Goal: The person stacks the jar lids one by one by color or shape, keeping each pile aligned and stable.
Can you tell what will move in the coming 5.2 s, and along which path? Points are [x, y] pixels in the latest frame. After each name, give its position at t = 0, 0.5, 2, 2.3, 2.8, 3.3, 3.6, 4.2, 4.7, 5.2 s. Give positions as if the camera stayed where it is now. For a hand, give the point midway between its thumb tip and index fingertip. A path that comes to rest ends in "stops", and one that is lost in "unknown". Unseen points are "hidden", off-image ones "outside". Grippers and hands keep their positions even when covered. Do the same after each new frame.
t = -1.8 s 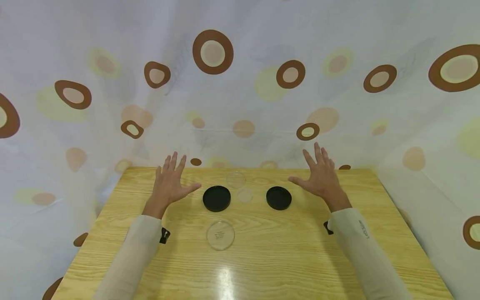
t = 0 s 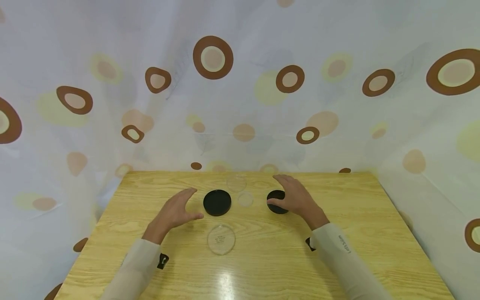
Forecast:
large clear plastic lid: [221, 239] [221, 239] [221, 239] [221, 239] [221, 239] [221, 239] [222, 239] [222, 239] [228, 244] [231, 248]
left hand: [207, 200] [208, 207] [214, 225] [214, 228] [215, 230] [216, 232] [218, 234] [221, 235] [226, 239] [229, 244]
right hand: [275, 187] [269, 193] [249, 214] [247, 218] [243, 226] [238, 232] [237, 233] [237, 236] [243, 239] [246, 243]

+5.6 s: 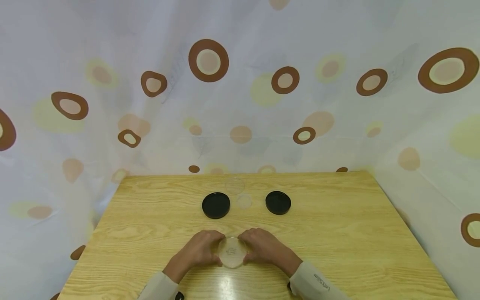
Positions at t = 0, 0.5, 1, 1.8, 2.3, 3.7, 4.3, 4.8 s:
left hand: [229, 247] [225, 243] [225, 237] [227, 218] [229, 208] [234, 189] [233, 183] [234, 183]
right hand: [247, 247] [249, 244] [256, 236] [257, 215] [259, 203] [253, 184] stops

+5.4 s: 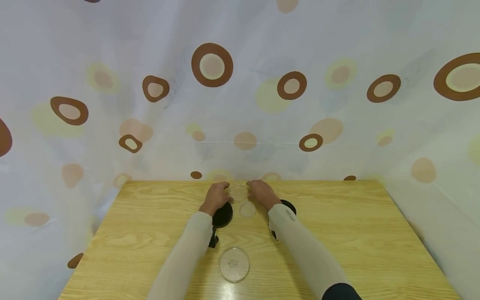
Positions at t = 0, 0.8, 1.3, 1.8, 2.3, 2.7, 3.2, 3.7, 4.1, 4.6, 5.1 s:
medium clear plastic lid: [239, 193] [237, 192] [237, 192] [239, 192] [239, 192] [239, 193] [238, 198] [238, 202] [239, 206] [238, 212] [237, 218]
left hand: [238, 190] [240, 191] [239, 191] [241, 189] [241, 190] [240, 191] [239, 195] [238, 199] [239, 202] [237, 209] [237, 214]
right hand: [252, 189] [251, 194] [249, 191] [250, 190] [251, 190] [251, 191] [250, 194] [250, 198] [251, 201] [250, 208] [249, 213]

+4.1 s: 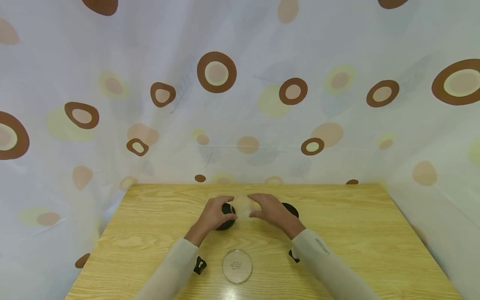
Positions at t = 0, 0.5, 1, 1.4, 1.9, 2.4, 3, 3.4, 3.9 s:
medium clear plastic lid: [241, 208] [241, 214] [240, 219] [240, 222] [239, 230] [238, 238] [237, 249] [236, 255] [237, 262]
left hand: [241, 204] [240, 211] [240, 216] [239, 219] [239, 226] [237, 232] [235, 244] [235, 249] [235, 256]
right hand: [253, 203] [252, 210] [251, 214] [252, 217] [252, 225] [250, 232] [249, 243] [249, 249] [249, 255]

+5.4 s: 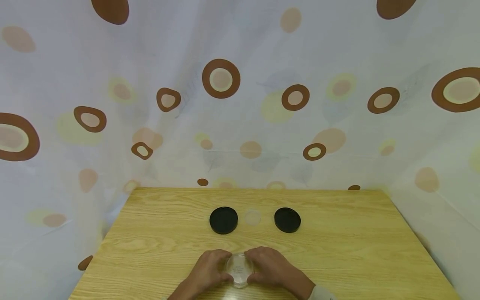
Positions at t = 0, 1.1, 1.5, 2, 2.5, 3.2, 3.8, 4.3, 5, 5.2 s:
left hand: [239, 263] [248, 233] [249, 227] [252, 218] stops
right hand: [252, 262] [261, 235] [264, 227] [263, 219] [262, 215] [261, 215] stops

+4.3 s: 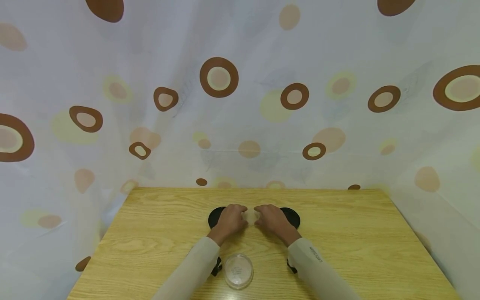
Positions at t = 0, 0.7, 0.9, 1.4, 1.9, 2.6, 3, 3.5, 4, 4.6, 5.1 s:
small clear plastic lid: [251, 216] [251, 218] [250, 219] [247, 223] [246, 230] [243, 237] [241, 242] [240, 252] [240, 260] [239, 267] [239, 270]
left hand: [252, 213] [252, 215] [252, 217] [250, 220] [248, 226] [244, 234] [243, 240] [242, 247] [242, 257] [240, 263] [239, 268]
right hand: [259, 214] [259, 216] [258, 217] [257, 220] [255, 226] [253, 233] [251, 237] [250, 245] [250, 254] [249, 262] [249, 267]

